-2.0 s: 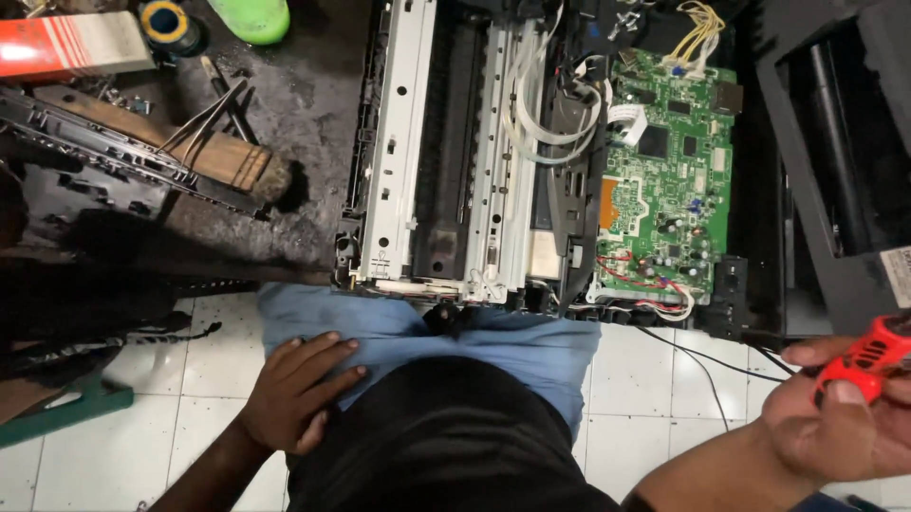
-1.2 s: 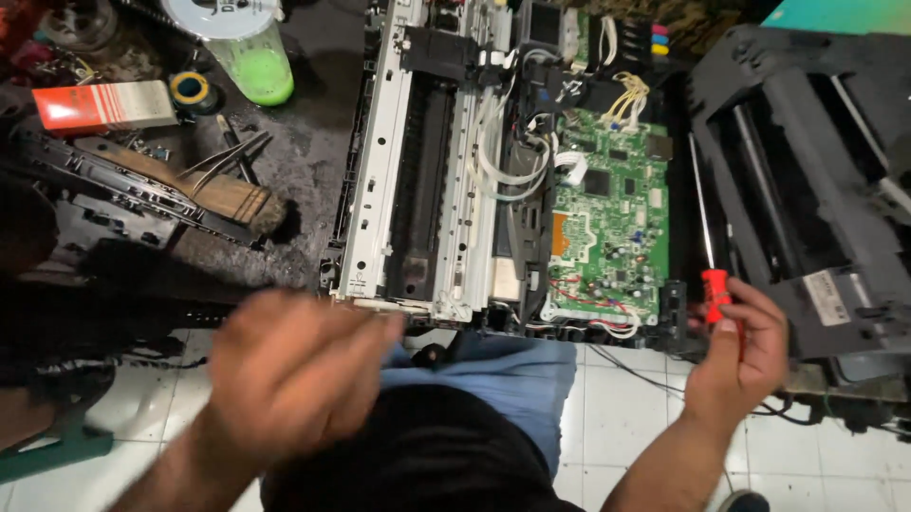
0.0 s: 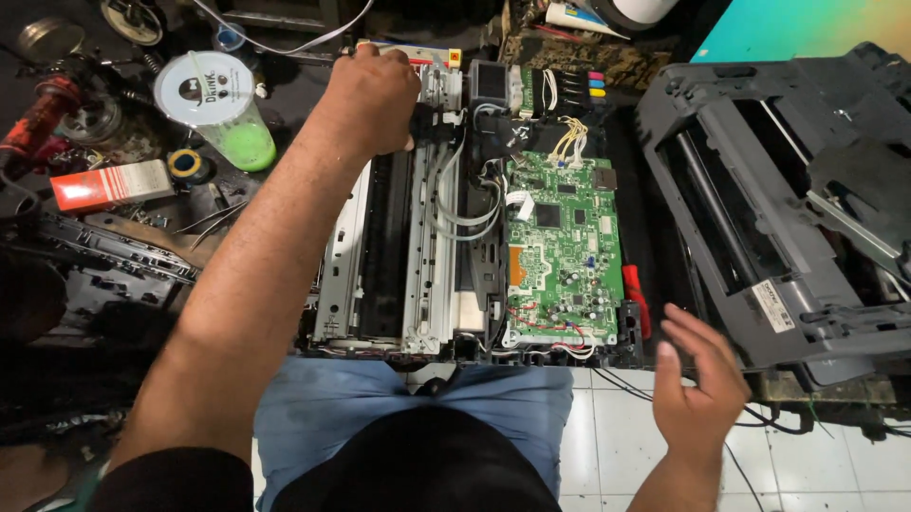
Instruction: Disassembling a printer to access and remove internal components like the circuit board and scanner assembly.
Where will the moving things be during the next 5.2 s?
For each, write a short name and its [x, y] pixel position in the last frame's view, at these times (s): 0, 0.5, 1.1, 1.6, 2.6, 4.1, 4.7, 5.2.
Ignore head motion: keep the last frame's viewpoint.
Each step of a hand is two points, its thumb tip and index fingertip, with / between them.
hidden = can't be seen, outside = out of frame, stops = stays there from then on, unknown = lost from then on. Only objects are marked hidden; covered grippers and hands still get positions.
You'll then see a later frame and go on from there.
black print head carriage: [421, 125] [409, 201] [414, 225] [430, 101] hidden [415, 89] stops
left hand: [409, 144]/[404, 89] [398, 230]/[391, 193] [361, 208]/[377, 237] [383, 95]/[403, 105] [424, 348]/[390, 332] [427, 364]/[367, 246] stops
right hand: [666, 341]/[664, 324] [708, 361]/[700, 353] [702, 362]/[697, 358] [737, 397]/[728, 395] [760, 347]/[741, 337] [434, 54]/[441, 58] [437, 36]/[426, 43] [433, 54]/[423, 58]

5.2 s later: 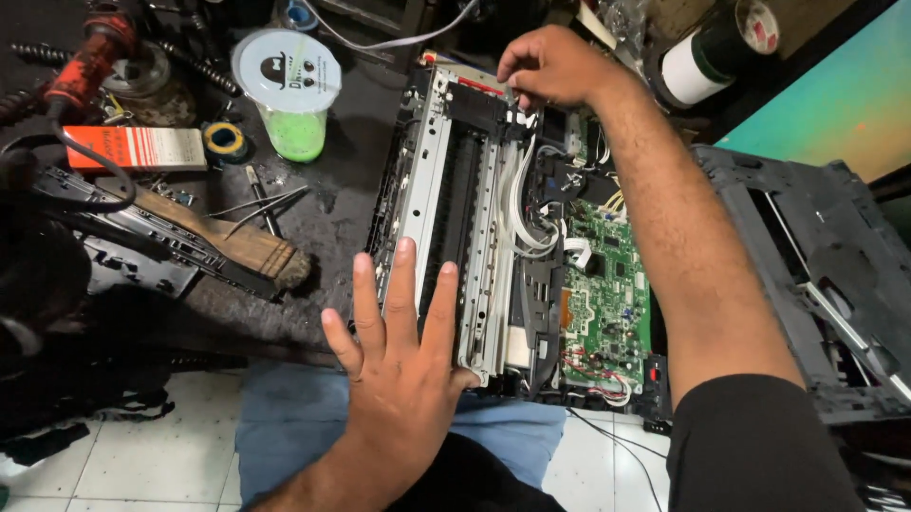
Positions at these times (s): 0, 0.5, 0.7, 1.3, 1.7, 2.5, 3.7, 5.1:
thin translucent encoder strip: [511, 97] [508, 95] [510, 93] [509, 93] [508, 91] [512, 76] [532, 302] hidden
left hand: [468, 388]/[450, 272] [469, 387]/[449, 271] [469, 388]/[448, 271] [468, 387]/[448, 272] [465, 385]/[449, 270] [459, 391]/[462, 312] [467, 404]/[464, 374] [463, 481]/[473, 432]
right hand: [511, 83]/[501, 85] [509, 80]/[496, 87] [514, 76]/[498, 82] [512, 79]/[502, 87] [515, 83]/[503, 91] [532, 83]/[512, 69] [668, 273]/[639, 260] [490, 363]/[492, 370]

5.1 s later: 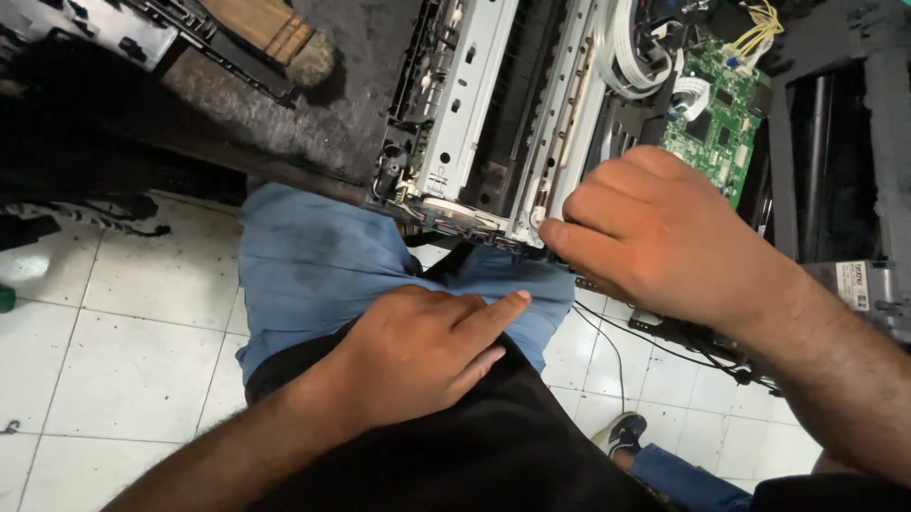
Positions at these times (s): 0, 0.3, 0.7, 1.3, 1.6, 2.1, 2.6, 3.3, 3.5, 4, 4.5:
thin translucent encoder strip: hidden hidden hidden hidden hidden hidden [622, 276] hidden hidden hidden [857, 133]
left hand: [500, 347]/[523, 298] [496, 343]/[515, 297] [489, 339]/[514, 300] [482, 331]/[509, 305] [486, 331]/[514, 307] [484, 334]/[510, 306] [488, 347]/[511, 313] [489, 350]/[514, 315] [483, 356]/[509, 319] [470, 357]/[496, 319] [469, 354]/[495, 315]
right hand: [555, 224]/[559, 232] [557, 218]/[564, 244] [539, 221]/[559, 242] [550, 222]/[579, 257] [586, 237]/[563, 253] [603, 244]/[608, 250] [669, 298]/[668, 271] outside outside [852, 3]/outside outside

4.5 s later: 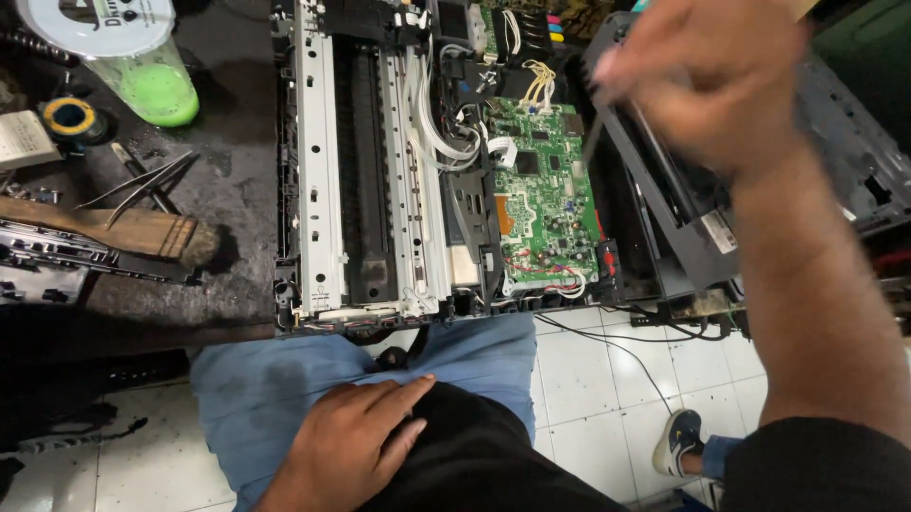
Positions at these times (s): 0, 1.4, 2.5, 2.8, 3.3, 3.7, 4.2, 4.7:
thin translucent encoder strip: [592, 138] hidden hidden hidden hidden hidden [478, 254] hidden
left hand: [420, 423]/[429, 378] [435, 419]/[446, 377] [436, 415]/[443, 372] [400, 417]/[409, 379] [274, 496]/[283, 442] [290, 481]/[306, 423] [274, 480]/[290, 423] [383, 400]/[381, 393]
right hand: [610, 57]/[607, 75] [562, 202]/[565, 206] [548, 179]/[542, 171] [581, 167]/[578, 168] [588, 391]/[586, 403] [518, 379]/[522, 360] [540, 291]/[551, 284] [544, 77]/[552, 45]

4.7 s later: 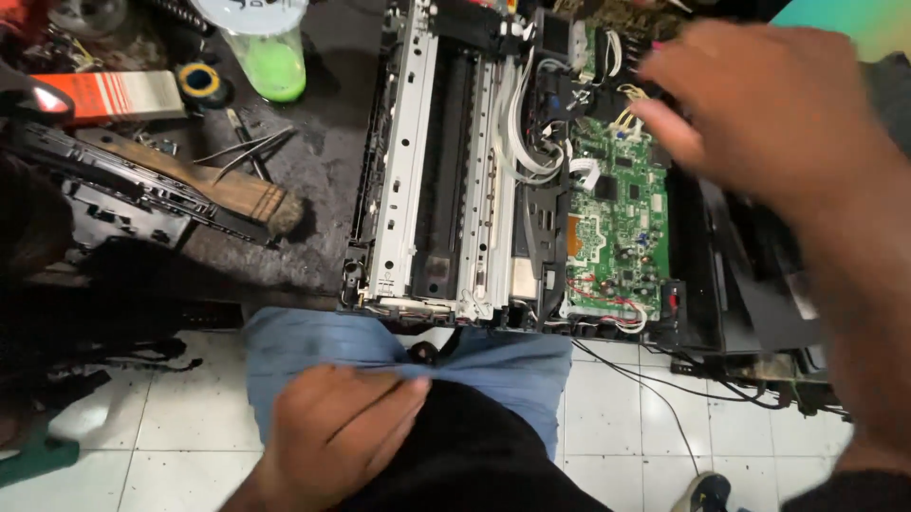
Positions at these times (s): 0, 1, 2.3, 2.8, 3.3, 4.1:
black print head carriage: [467, 24] [459, 30] [440, 185] stops
metal tweezers: [248, 148] [248, 148] [248, 148] [248, 148] [264, 136] [397, 312]
left hand: [423, 396]/[423, 390] [378, 393]/[392, 372] [382, 338]/[395, 325] [290, 283]/[283, 269] [215, 151]/[216, 158] [363, 299]/[372, 315]
right hand: [641, 109]/[656, 78] [472, 16]/[475, 7] [726, 480]/[725, 447] [681, 328]/[673, 343] [670, 375]/[644, 338] [619, 377]/[621, 361]

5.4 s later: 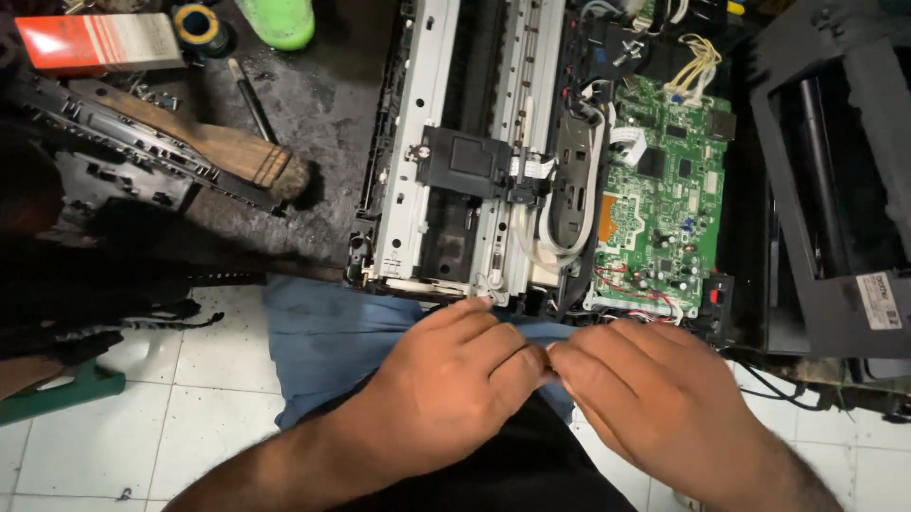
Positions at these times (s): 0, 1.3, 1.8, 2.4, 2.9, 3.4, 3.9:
black print head carriage: [467, 162] [480, 166] stops
thin translucent encoder strip: [547, 363] [533, 210] [528, 204] [513, 201] [512, 196] [515, 208] [517, 208]
left hand: [550, 358]/[527, 366] [452, 183]/[439, 163] [447, 172]/[440, 159] [422, 153]/[442, 159] [420, 149]/[440, 161] [424, 145]/[443, 156] [425, 150]/[444, 154]
right hand: [566, 367]/[558, 354] [553, 215]/[539, 204] [537, 201]/[543, 204] [523, 194]/[533, 203] [527, 191]/[535, 192] [555, 175]/[535, 184] [562, 175]/[544, 183]

